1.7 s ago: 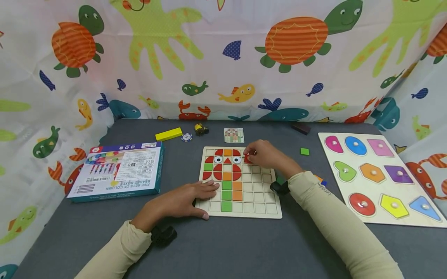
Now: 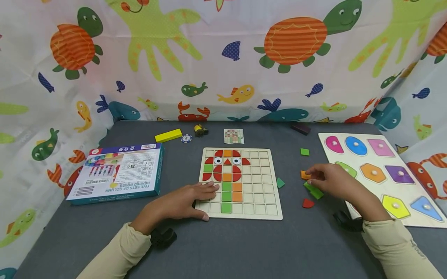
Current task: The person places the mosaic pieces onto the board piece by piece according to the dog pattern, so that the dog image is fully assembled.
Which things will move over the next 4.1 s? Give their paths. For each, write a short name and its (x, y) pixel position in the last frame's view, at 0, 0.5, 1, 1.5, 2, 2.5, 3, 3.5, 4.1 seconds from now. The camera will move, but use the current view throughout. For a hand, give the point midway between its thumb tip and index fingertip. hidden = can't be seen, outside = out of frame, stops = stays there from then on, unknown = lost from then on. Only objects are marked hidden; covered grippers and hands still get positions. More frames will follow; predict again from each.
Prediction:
green square tile: (309, 185) (307, 182) (301, 180) (268, 169) (246, 167) (249, 169) (245, 168) stops
red quarter-circle tile: (308, 204) (308, 204) (308, 204) (308, 204) hidden hidden hidden (306, 203) (299, 195)
right hand: (307, 179) (303, 182) (298, 179) (268, 167) (247, 164) (246, 167) (275, 163) (300, 198) (298, 197)

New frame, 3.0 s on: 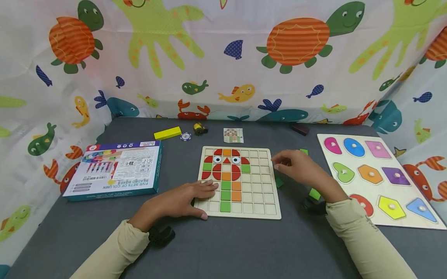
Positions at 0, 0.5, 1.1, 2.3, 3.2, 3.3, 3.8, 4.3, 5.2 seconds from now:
red quarter-circle tile: hidden (305, 203) (298, 195) (245, 176) stops
orange square tile: (317, 180) (317, 180) (317, 180) (317, 180) (317, 180) (317, 180) hidden hidden (300, 176)
right hand: (274, 163) (299, 198) (297, 197) (245, 175) (246, 176) (248, 174) (294, 169) (303, 173) (297, 175)

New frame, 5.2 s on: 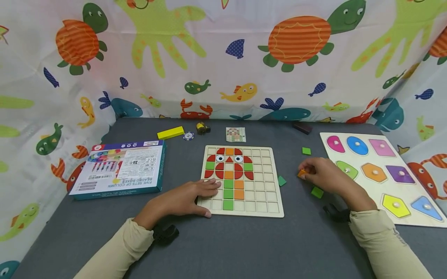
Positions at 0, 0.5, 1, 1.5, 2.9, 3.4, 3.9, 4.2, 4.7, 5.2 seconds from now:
orange square tile: (302, 174) (268, 175) (251, 185) stops
orange square tile: (305, 172) (305, 172) (305, 172) (305, 172) (265, 182) (250, 195) stops
dark green quarter-circle tile: (281, 181) (281, 181) (281, 181) (281, 181) (281, 181) (281, 181) (281, 181) (281, 181) (285, 185) (265, 178)
right hand: (300, 174) (266, 172) (250, 181) (251, 180) (266, 179) (247, 191) (269, 176) (279, 178) (286, 184) (263, 177)

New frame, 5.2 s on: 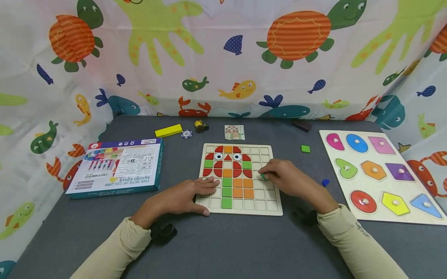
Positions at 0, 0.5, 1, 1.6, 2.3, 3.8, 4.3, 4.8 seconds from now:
green square tile: (317, 190) (317, 190) (316, 191) (316, 192) (298, 192) (259, 193) stops
green square tile: (305, 149) (305, 149) (305, 149) (305, 149) (305, 149) (305, 149) (302, 156) (285, 177)
right hand: (262, 175) (257, 179) (269, 175) (311, 183) (296, 188) (297, 152) (298, 157) (281, 177)

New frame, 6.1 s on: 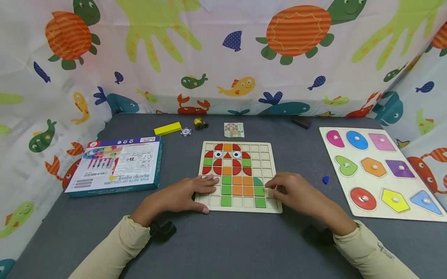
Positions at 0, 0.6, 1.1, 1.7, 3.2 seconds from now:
small blue tile: (325, 180) (326, 179) (323, 179) (315, 173) (286, 172)
right hand: (268, 190) (319, 178) (319, 180) (311, 170) (283, 171)

